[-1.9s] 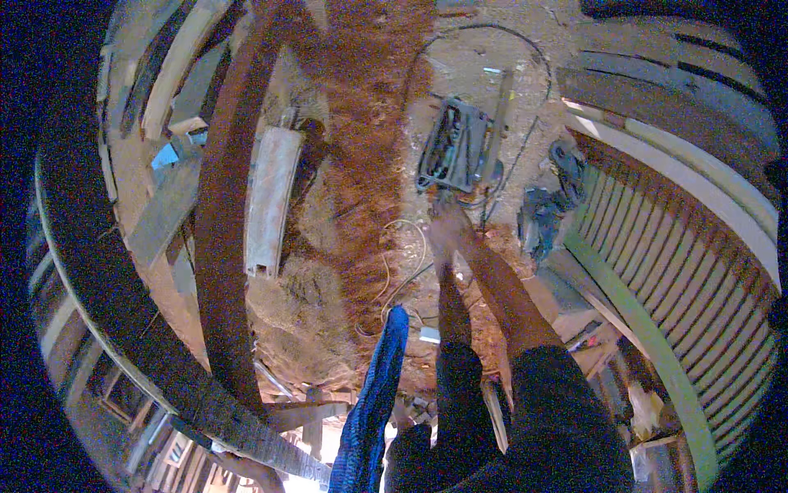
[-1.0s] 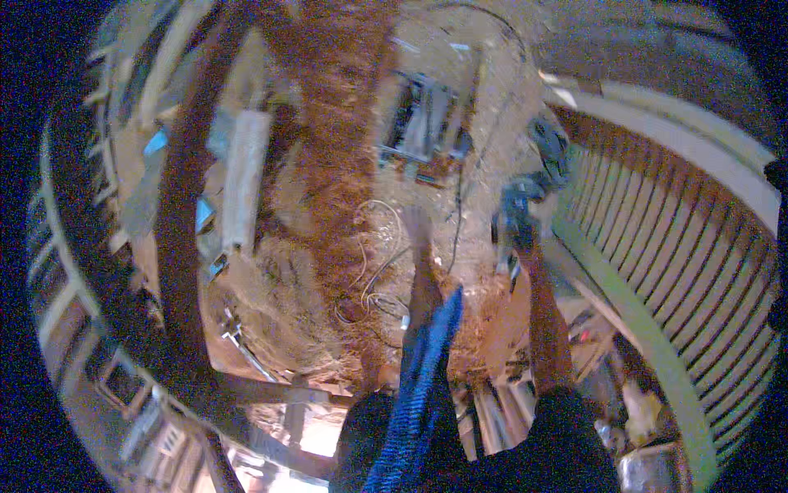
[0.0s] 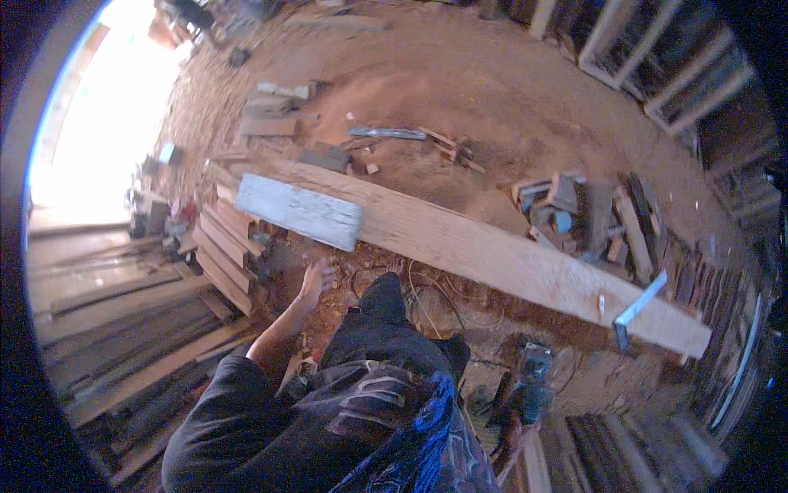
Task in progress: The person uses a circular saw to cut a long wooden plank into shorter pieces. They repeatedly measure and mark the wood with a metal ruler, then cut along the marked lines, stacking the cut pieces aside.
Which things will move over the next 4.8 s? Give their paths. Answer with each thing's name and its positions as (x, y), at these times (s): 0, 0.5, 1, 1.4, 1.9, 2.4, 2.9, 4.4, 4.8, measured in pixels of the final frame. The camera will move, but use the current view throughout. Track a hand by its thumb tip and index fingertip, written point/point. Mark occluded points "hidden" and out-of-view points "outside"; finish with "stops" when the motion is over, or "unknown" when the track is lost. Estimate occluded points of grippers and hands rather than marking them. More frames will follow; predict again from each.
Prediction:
teal electric hand planer: (529, 382) (484, 262) (489, 254) (484, 253) (483, 249) (476, 235) (381, 176) (252, 171) (251, 169)
short reddish wooden board: (299, 211) (291, 203) (312, 193) (313, 193) (307, 181) (283, 179) (242, 167) (211, 160) (211, 160)
left hand: (327, 260)/(333, 259) (304, 213)/(286, 214) (315, 203)/(287, 197) (320, 200)/(300, 184) (305, 182)/(309, 171) (284, 173)/(289, 166) (247, 167)/(248, 150) unknown
right hand: (512, 408)/(527, 400) (501, 292)/(513, 282) (511, 281)/(517, 270) (507, 279)/(512, 265) (505, 275)/(509, 264) (493, 254)/(505, 243) (398, 201)/(418, 186) (271, 156)/(289, 154) (271, 152)/(289, 152)

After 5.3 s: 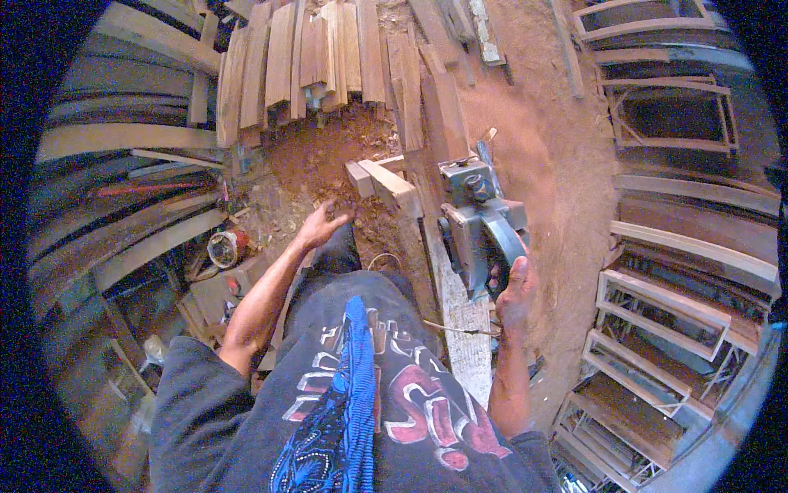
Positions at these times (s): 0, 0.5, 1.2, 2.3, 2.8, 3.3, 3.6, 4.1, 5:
teal electric hand planer: (480, 222) (504, 188) (491, 97) (484, 327) (473, 269) (471, 257) (469, 255) (469, 254) (470, 243)
left hand: (349, 217)/(333, 199) (346, 256)/(330, 245) (334, 257)/(327, 252) (332, 267)/(325, 259) (430, 222)/(409, 171) (446, 212)/(427, 156) (443, 210)/(425, 157) (444, 211)/(423, 159) (382, 222)/(365, 188)
right hand: (522, 256)/(509, 234) (547, 218)/(529, 202) (546, 88)/(520, 109) (507, 346)/(504, 330) (493, 299)/(490, 276) (494, 288)/(492, 266) (493, 287)/(490, 265) (492, 287)/(488, 266) (500, 263)/(492, 245)

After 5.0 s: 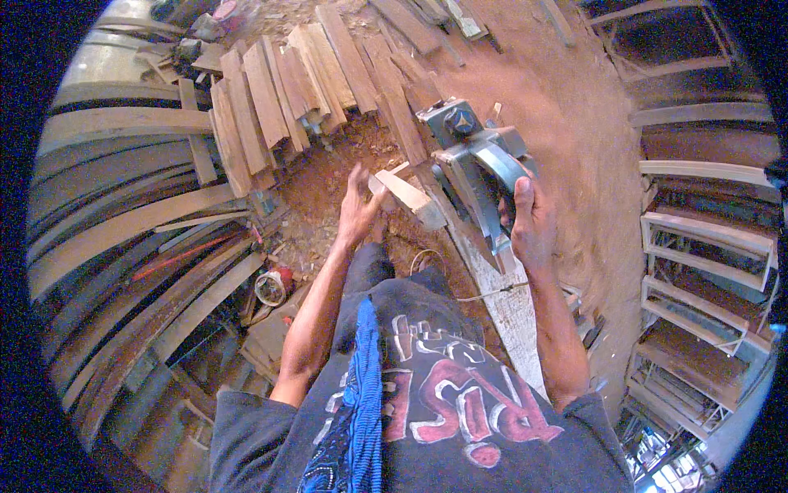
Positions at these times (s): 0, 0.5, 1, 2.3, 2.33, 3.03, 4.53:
teal electric hand planer: (478, 170) (439, 63) (554, 250) (565, 327) (565, 323) (503, 217) (470, 181)
short reddish wooden board: (443, 166) (443, 166) (443, 166) (410, 117) (405, 109) (396, 76) (396, 76)
left hand: (387, 194)/(361, 168) (377, 278)/(365, 262) (388, 215)/(375, 200) (411, 115)/(421, 115) (406, 103)/(415, 103) (407, 165)/(407, 128) (424, 141)/(392, 105)
right hand: (519, 178)/(505, 168) (478, 34)/(469, 44) (597, 272)/(580, 270) (598, 345)/(582, 346) (597, 344)/(581, 345) (530, 248)/(527, 227) (495, 189)/(489, 177)

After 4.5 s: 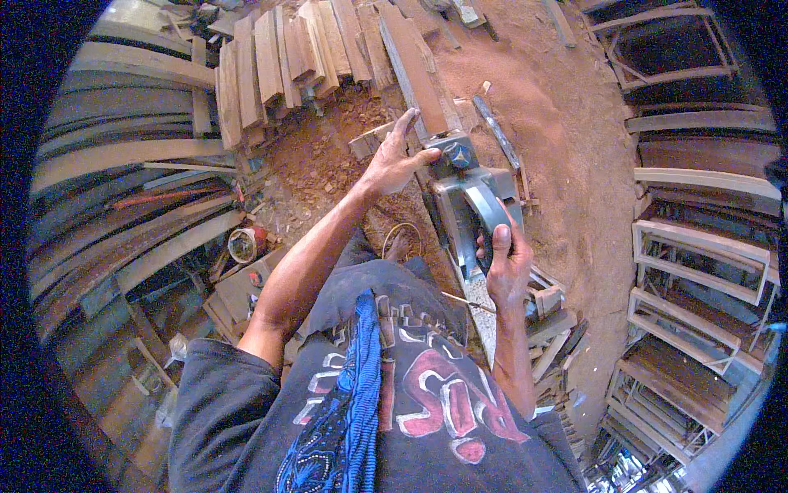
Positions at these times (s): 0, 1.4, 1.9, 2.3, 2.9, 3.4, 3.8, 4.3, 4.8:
teal electric hand planer: (474, 203) (464, 166) (459, 139) (452, 97) (540, 164) (520, 303) (498, 293) (501, 297) (502, 300)
short reddish wooden board: (416, 80) (416, 80) (416, 80) (416, 80) (416, 80) (416, 80) (398, 82) (318, 126) (297, 45)
left hand: (437, 155)/(410, 111) (327, 216)/(312, 202) (321, 230)/(311, 220) (326, 227)/(316, 217) (325, 226)/(319, 221) (423, 157)/(401, 133) (437, 139)/(404, 113) (292, 164)/(301, 141) (286, 121)/(293, 123)
right hand: (498, 223)/(492, 205) (493, 180)/(485, 166) (494, 141)/(490, 133) (487, 80)/(485, 81) (597, 197)/(568, 186) (541, 312)/(527, 318) (519, 308)/(514, 312) (523, 310)/(515, 315) (535, 305)/(539, 303)

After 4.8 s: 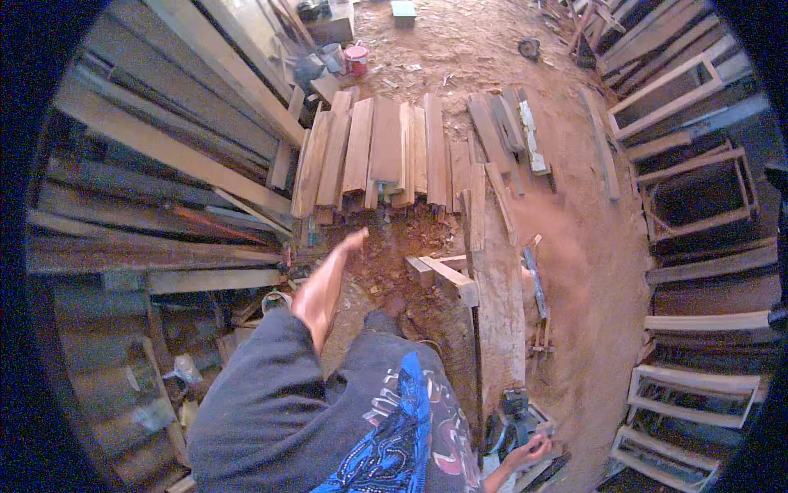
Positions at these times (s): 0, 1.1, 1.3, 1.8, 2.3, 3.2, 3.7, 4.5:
teal electric hand planer: (513, 429) (506, 426) (506, 426) (506, 426) (506, 426) (506, 426) (498, 424) (494, 425)
left hand: (372, 230)/(374, 231) (368, 274)/(368, 266) (370, 274)/(367, 265) (367, 272)/(369, 266) (374, 279)/(373, 270) (483, 373)/(483, 364) (519, 429)/(526, 419) (520, 436)/(519, 426)
right hand: (539, 436)/(541, 434) outside outside outside/(568, 472) (500, 480)/(486, 442) (506, 470)/(507, 464) outside/(515, 490) (523, 438)/(528, 443)

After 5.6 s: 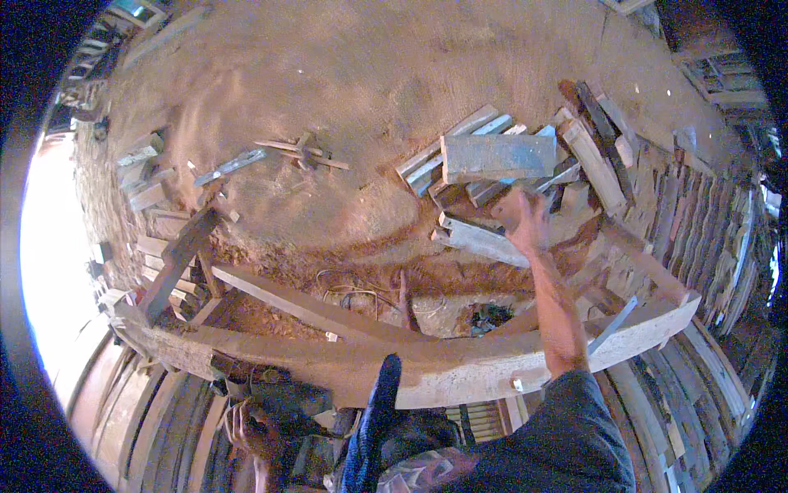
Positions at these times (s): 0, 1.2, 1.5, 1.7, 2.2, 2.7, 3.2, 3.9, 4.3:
teal electric hand planer: (273, 401) (264, 384) (257, 383) stops
dark weathered wooden block: (517, 207) outside outside (147, 434) (170, 356) (180, 342) (171, 350) stops
left hand: (259, 404)/(248, 396) (283, 404)/(264, 387) (207, 404)/(190, 372) (157, 393)/(150, 369) (159, 382)/(173, 361) (171, 376)/(176, 366) (154, 382)/(170, 371) (149, 374)/(155, 364) (151, 372)/(157, 361)
right hand: (506, 229)/(522, 187) outside unknown

